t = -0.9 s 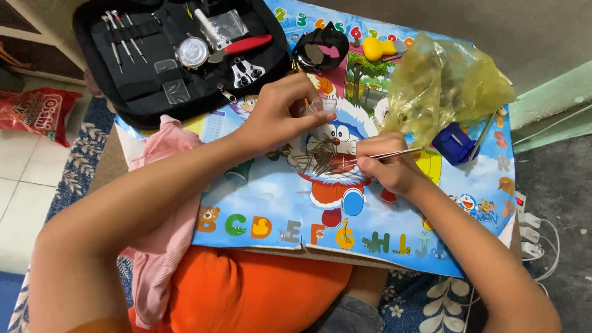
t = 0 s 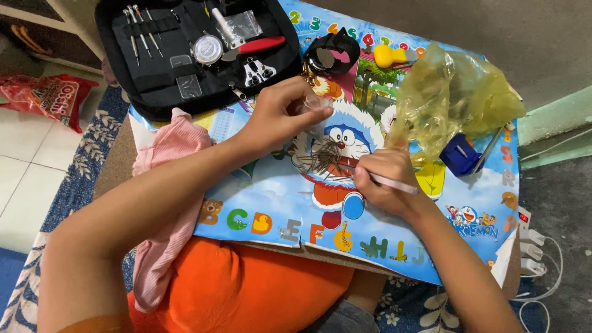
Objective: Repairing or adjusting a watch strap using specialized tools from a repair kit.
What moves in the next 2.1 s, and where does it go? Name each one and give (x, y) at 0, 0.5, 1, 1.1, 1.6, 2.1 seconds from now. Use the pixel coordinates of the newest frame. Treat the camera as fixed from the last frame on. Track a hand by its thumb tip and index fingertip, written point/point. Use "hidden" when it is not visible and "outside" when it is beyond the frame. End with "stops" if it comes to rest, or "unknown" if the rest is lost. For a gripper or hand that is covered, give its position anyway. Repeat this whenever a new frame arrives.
metal tweezers: (381, 179) (389, 167) (427, 162) (422, 170) (403, 175) (385, 175)
small clear plastic container: (318, 105) (321, 106) (337, 143) (338, 147) (345, 153) (340, 152)
left hand: (327, 112)/(317, 114) (331, 116)/(319, 117) (336, 160)/(331, 148) (336, 164)/(333, 150) (340, 169)/(337, 153) (337, 161)/(335, 154)
right hand: (355, 164)/(365, 184) (369, 159)/(368, 186) (415, 147)/(388, 171) (408, 153)/(382, 176) (389, 158)/(369, 182) (371, 165)/(358, 189)

